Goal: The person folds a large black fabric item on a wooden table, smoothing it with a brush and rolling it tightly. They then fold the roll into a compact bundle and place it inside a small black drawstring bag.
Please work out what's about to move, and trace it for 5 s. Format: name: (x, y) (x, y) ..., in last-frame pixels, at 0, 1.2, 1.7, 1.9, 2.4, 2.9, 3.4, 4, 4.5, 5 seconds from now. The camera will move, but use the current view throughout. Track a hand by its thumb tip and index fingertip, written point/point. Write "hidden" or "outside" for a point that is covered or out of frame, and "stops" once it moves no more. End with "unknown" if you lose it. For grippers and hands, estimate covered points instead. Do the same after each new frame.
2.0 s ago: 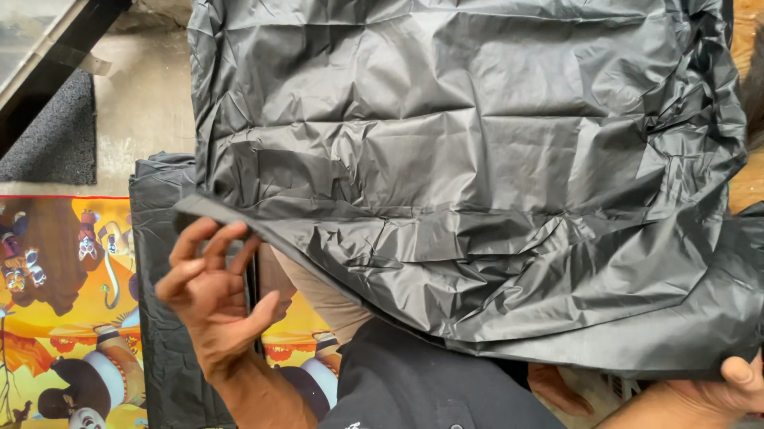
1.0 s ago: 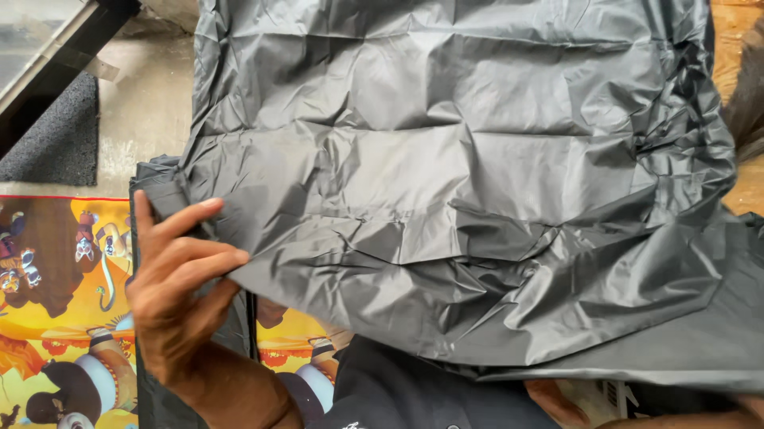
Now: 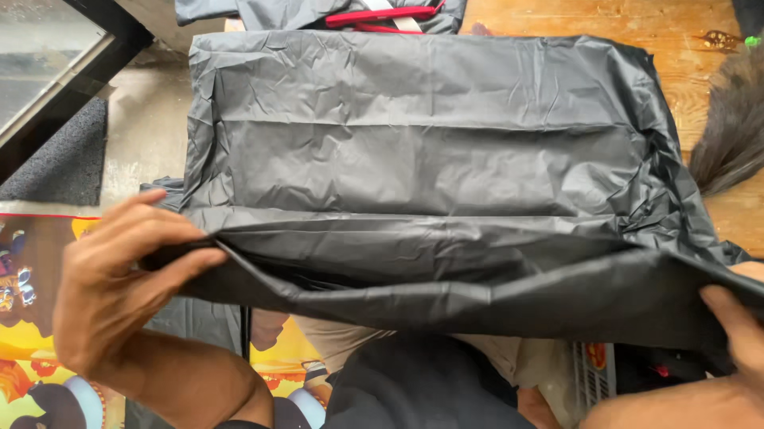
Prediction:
black fabric garment with red trim: (436, 197) (445, 159) (434, 122) (438, 126) (443, 118) (447, 118) (451, 116) (454, 118) (466, 125) (453, 129)
left hand: (226, 263)/(200, 255) (199, 139)/(145, 125) (321, 32)/(287, 27) (312, 38)/(286, 31) (468, 126)/(455, 78) (481, 110)/(467, 63) (484, 110)/(467, 64) (533, 210)/(525, 156) (534, 212)/(520, 160) (500, 216)/(479, 162)

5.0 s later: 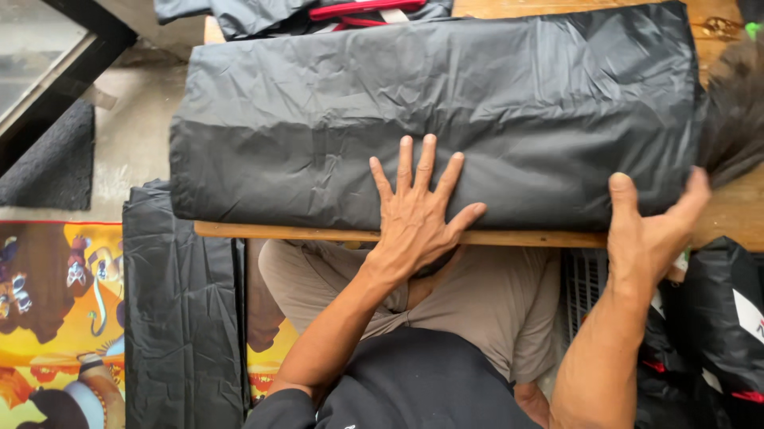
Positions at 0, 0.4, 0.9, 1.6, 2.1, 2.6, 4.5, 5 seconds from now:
black fabric garment with red trim: (436, 125) (428, 124) (441, 137) (449, 139) (450, 142) (449, 144) (428, 85) (435, 135)
left hand: (485, 215)/(462, 160) (476, 209)/(457, 157) (450, 189)/(429, 142) (415, 169)/(389, 126) (266, 100)/(211, 52) (363, 58)/(355, 56) unknown
right hand: (626, 182)/(699, 176) (654, 173)/(707, 155) (628, 122)/(645, 95) (578, 116)/(610, 77) (579, 117)/(610, 77) (565, 85)/(593, 48) (669, 96)/(678, 58) (517, 262)/(549, 216)

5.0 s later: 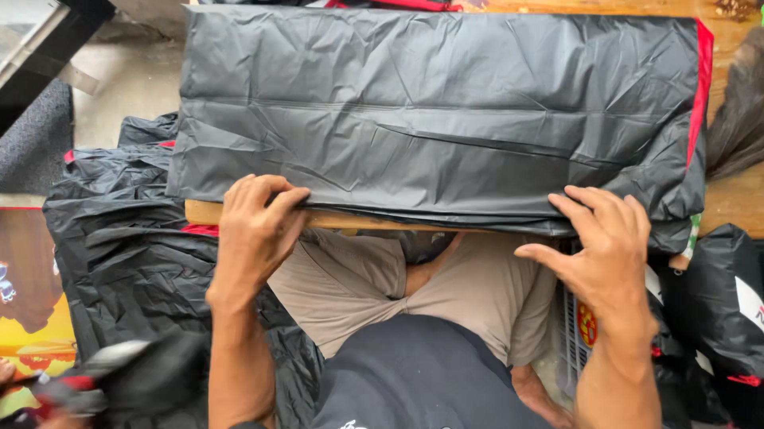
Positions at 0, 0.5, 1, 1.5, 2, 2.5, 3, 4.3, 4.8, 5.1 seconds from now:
black fabric garment with red trim: (442, 119) (432, 135) stops
feather duster with green handle: (734, 125) (734, 125) (734, 125) outside (554, 118) (725, 128) (716, 132) (723, 158) (490, 155) (492, 155)
left hand: (305, 218)/(307, 200) (433, 132)/(417, 73) (431, 134)/(414, 76) (510, 219)/(500, 128) (520, 229)/(482, 130) (520, 225)/(476, 128) (528, 220)/(484, 126) (543, 239)/(548, 223) (506, 223)/(544, 220) (533, 228)/(528, 192)
right hand: (523, 252)/(557, 205) (470, 121)/(507, 56) (656, 111)/(685, 86) (750, 189)/(755, 200) (565, 241)/(580, 200) (699, 245)/(713, 202) (720, 245)/(727, 199) (660, 261)/(705, 224) (518, 256)/(515, 229) (580, 153)/(585, 130)

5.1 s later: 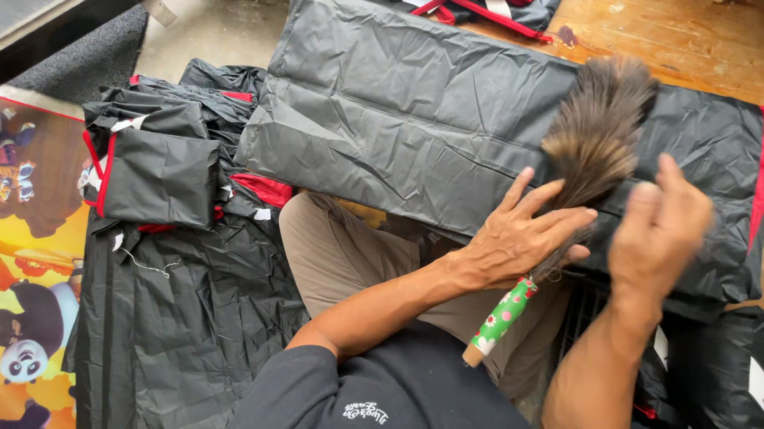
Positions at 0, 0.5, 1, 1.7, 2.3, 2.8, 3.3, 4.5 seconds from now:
feather duster with green handle: (579, 173) (364, 134) (358, 105) (291, 104) (275, 96) (505, 132) (424, 148) (387, 86)
left hand: (586, 256)/(592, 220) (375, 191)/(358, 146) (372, 184)/(384, 143) (320, 176)/(311, 139) (324, 174)/(311, 123) (508, 203)/(529, 183) (451, 243)/(456, 212) (463, 236)/(460, 207)
right hand: (649, 198)/(658, 179) (598, 185)/(617, 165) (594, 184)/(619, 165) (590, 187)/(619, 167) (609, 188)/(635, 172) (452, 285)/(520, 233) (448, 281)/(456, 235) (422, 201)/(407, 167)

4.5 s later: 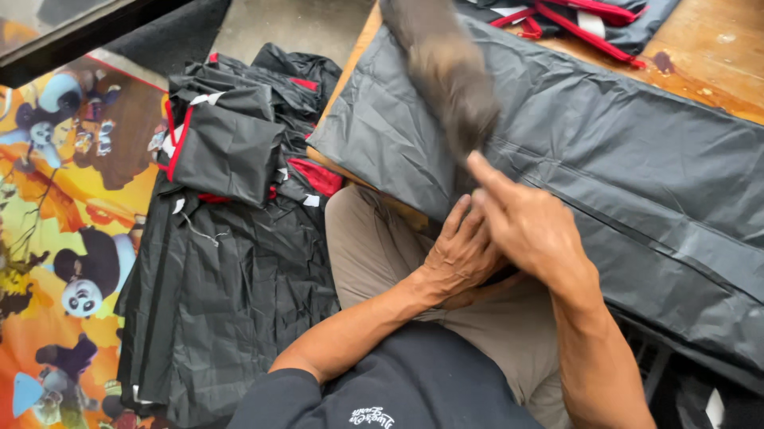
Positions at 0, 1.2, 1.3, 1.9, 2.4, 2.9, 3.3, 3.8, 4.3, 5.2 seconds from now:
feather duster with green handle: (460, 95) (716, 202) outside outside (735, 246) (550, 187) outside (363, 145) (390, 138) (571, 162)
left hand: (513, 254)/(513, 225) (476, 135)/(461, 94) (479, 136)/(465, 96) (484, 141)/(471, 100) (479, 143)/(468, 101) (472, 144)/(461, 100) (546, 292)/(568, 231) (546, 286)/(567, 258) (539, 272)/(567, 256) (542, 283)/(543, 268)
right hand: (477, 214)/(466, 178) (685, 325)/(696, 294) outside outside (693, 368)/(700, 338) (571, 319)/(581, 279) (698, 346)/(726, 327) (398, 263)/(397, 218) (409, 277)/(409, 234) (567, 307)/(571, 267)

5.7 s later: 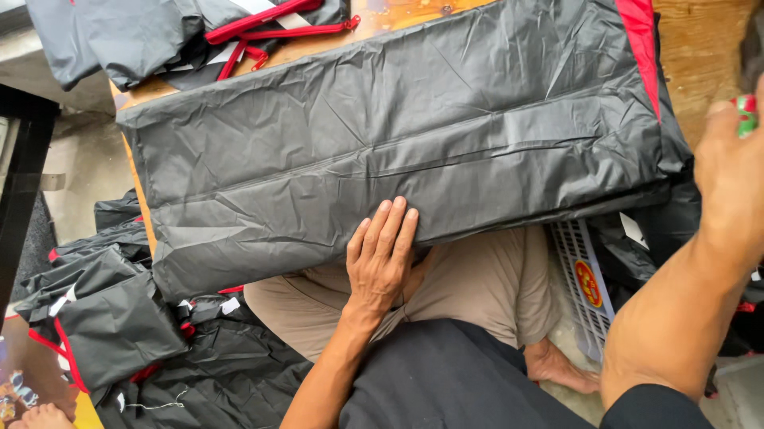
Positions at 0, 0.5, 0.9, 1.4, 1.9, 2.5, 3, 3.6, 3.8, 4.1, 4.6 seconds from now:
black fabric garment with red trim: (406, 143) (406, 143) (402, 139) (404, 134) (401, 136) (397, 139) (406, 157) (401, 157) (400, 154) (400, 153) (395, 159)
feather duster with green handle: (488, 115) (698, 60) (698, 60) hidden hidden hidden hidden hidden hidden hidden hidden
left hand: (433, 247)/(415, 219) (319, 257)/(329, 228) (240, 283)/(239, 257) (230, 284)/(205, 255) (306, 271)/(291, 245) (312, 275)/(295, 232) (237, 269)/(217, 277) (243, 242)/(229, 252) (242, 242)/(204, 249) (170, 244)/(121, 262) (160, 294)/(124, 241)

